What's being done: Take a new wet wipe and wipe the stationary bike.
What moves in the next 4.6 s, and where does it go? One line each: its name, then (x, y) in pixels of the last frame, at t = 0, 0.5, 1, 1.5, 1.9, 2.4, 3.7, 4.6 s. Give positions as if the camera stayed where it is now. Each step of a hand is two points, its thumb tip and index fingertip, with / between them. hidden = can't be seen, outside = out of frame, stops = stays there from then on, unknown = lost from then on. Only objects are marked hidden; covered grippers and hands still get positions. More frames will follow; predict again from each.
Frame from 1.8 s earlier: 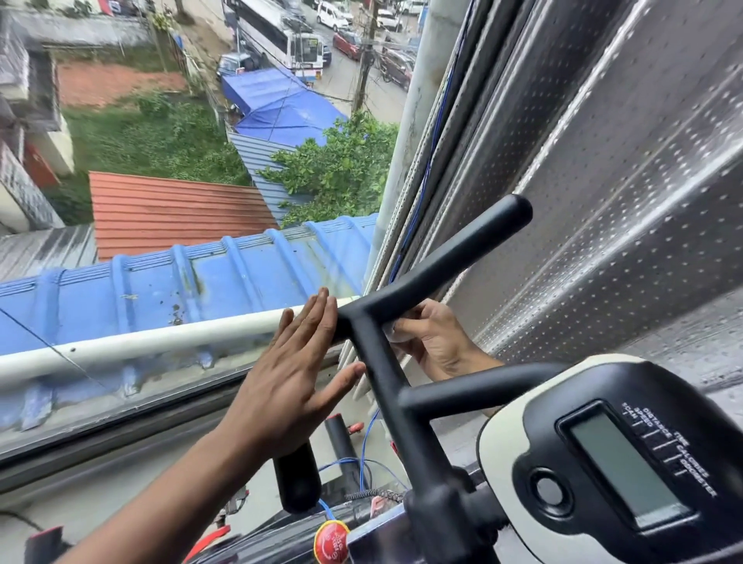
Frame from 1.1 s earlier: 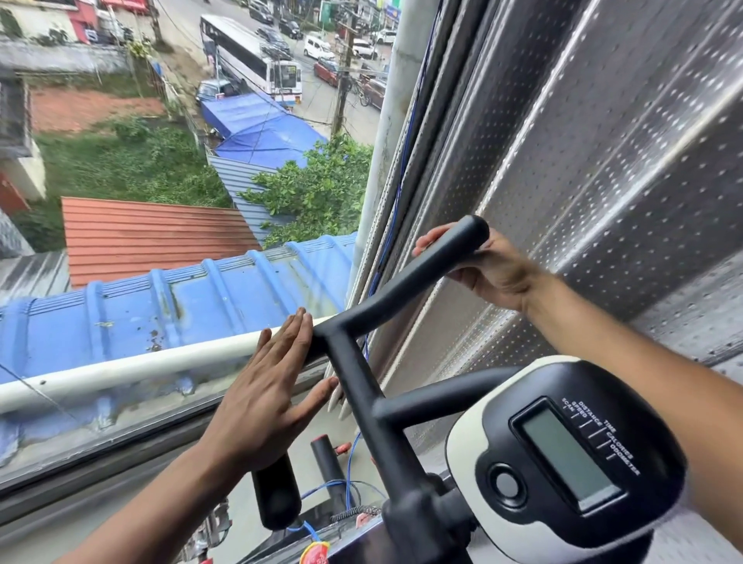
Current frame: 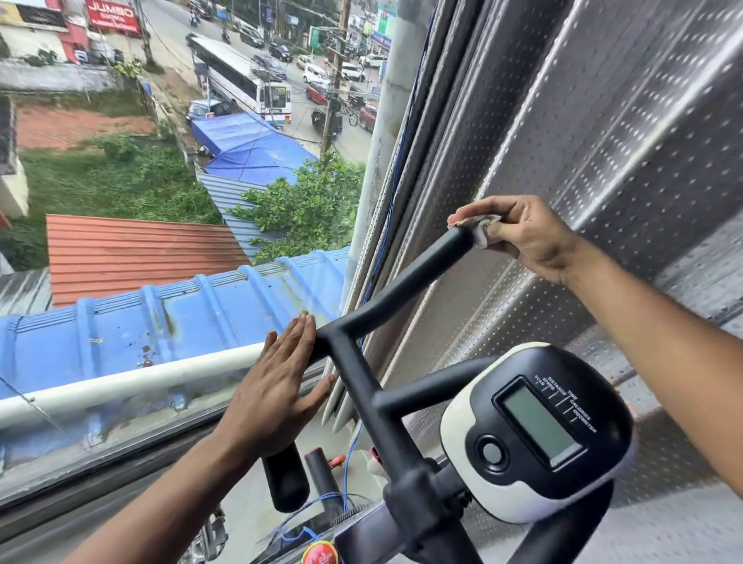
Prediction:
crumpled white wet wipe: (478, 230) (472, 309) (452, 276) (385, 332) (367, 336) (417, 305) (481, 319) (354, 524)
left hand: (332, 377)/(311, 313) (331, 377)/(310, 315) (329, 375)/(310, 315) (331, 377)/(312, 316) (330, 380)/(310, 317) (326, 378)/(311, 317) (327, 377)/(314, 320) (331, 334)/(363, 299)
right hand: (480, 234)/(459, 218) (464, 295)/(449, 281) (448, 272)/(460, 269) (374, 340)/(379, 335) (359, 350)/(364, 341) (411, 308)/(411, 294) (486, 320)/(477, 322) (347, 529)/(332, 516)

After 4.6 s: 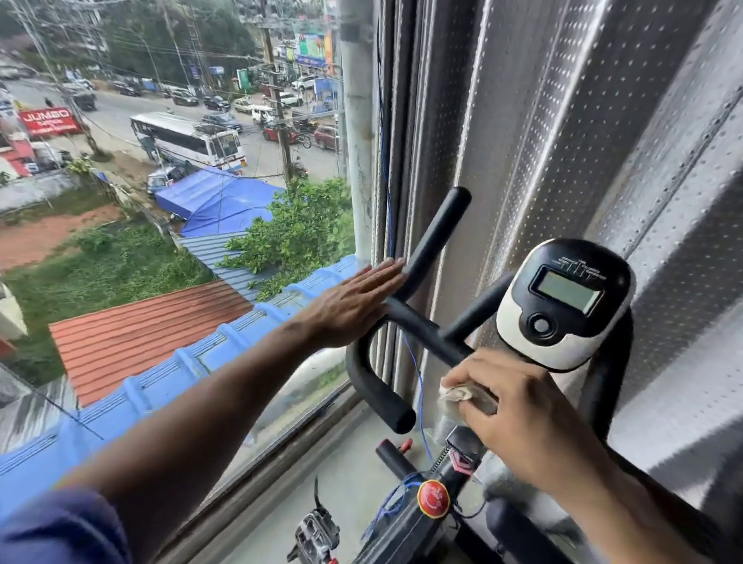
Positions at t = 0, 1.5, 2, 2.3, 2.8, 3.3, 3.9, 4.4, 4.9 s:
crumpled white wet wipe: (462, 399) (389, 408) (355, 311) (360, 306) (370, 408) (344, 347) (367, 337) (409, 412) (387, 444)
left hand: (386, 300)/(400, 267) (439, 259)/(462, 230) (441, 253)/(462, 224) (441, 253)/(462, 227) (439, 255)/(459, 225) (436, 257)/(456, 226) (433, 260)/(452, 229) (425, 267)/(446, 234) (422, 270)/(443, 236)
right hand: (457, 408)/(446, 395) (386, 413)/(387, 420) (369, 317)/(365, 324) (373, 314)/(366, 319) (372, 399)/(369, 401) (355, 354)/(352, 360) (375, 342)/(369, 338) (416, 407)/(409, 404) (389, 450)/(389, 439)

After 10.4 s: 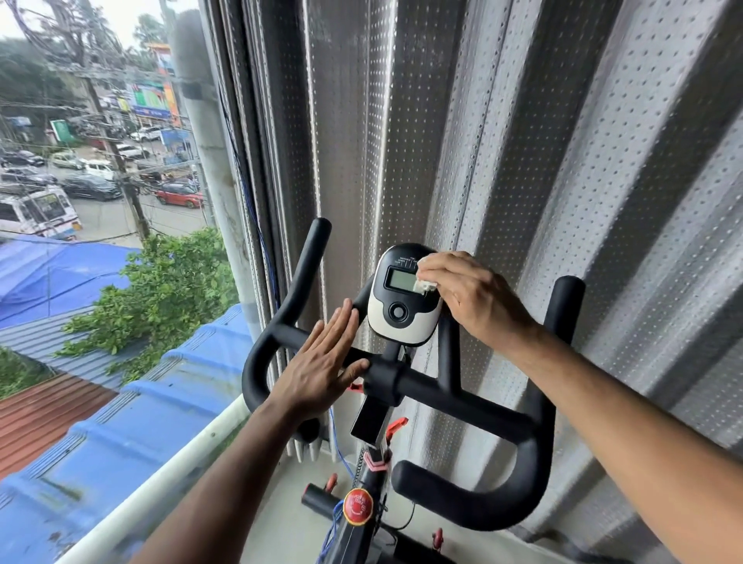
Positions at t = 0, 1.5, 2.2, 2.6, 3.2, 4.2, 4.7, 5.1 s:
left hand: (367, 359)/(355, 310) (362, 363)/(351, 312) (364, 363)/(350, 313) (363, 362)/(349, 313) (361, 363)/(348, 313) (322, 371)/(320, 331) (323, 372)/(318, 334) (324, 386)/(316, 346)
right hand: (440, 281)/(425, 272) (397, 321)/(380, 329) (431, 335)/(410, 328) (397, 286)/(375, 278) (446, 281)/(436, 270) (361, 425)/(348, 418) (365, 427)/(355, 431) (367, 424)/(367, 424)

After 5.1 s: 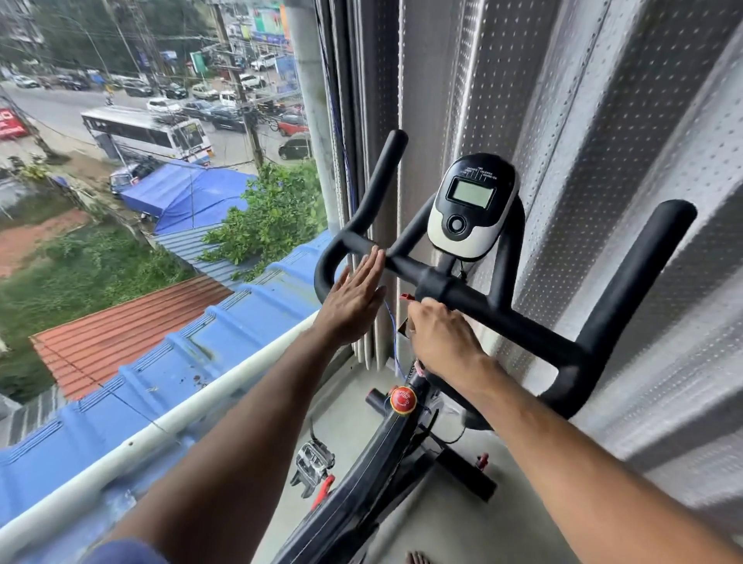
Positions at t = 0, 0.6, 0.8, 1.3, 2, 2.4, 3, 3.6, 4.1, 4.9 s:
crumpled white wet wipe: hidden (299, 416) (264, 492) outside outside hidden hidden hidden hidden hidden
left hand: (380, 288)/(378, 253) (266, 449)/(270, 422) outside/(242, 539) outside unknown
right hand: (413, 325)/(412, 325) (301, 425)/(304, 420) (269, 494)/(268, 493) outside unknown

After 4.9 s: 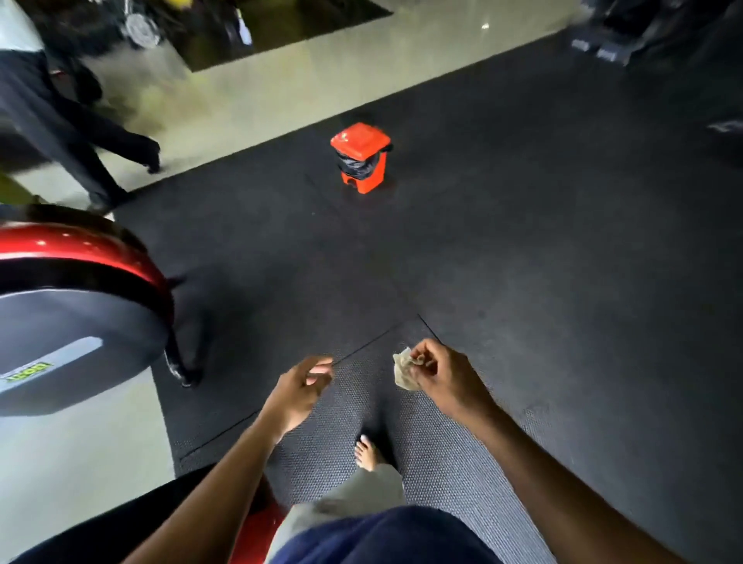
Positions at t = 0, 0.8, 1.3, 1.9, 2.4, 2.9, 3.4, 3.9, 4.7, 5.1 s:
crumpled white wet wipe: (407, 369) (289, 160) (221, 120) (123, 98) (26, 100) outside outside outside outside outside
left hand: (328, 378)/(334, 365) (240, 184)/(239, 177) (184, 148)/(182, 146) (96, 129)/(94, 132) (25, 137)/(21, 142) outside outside outside outside outside
right hand: (405, 369)/(413, 363) (289, 156)/(288, 156) (221, 118)/(218, 115) (120, 98)/(114, 92) (24, 99)/(21, 99) outside outside outside outside outside

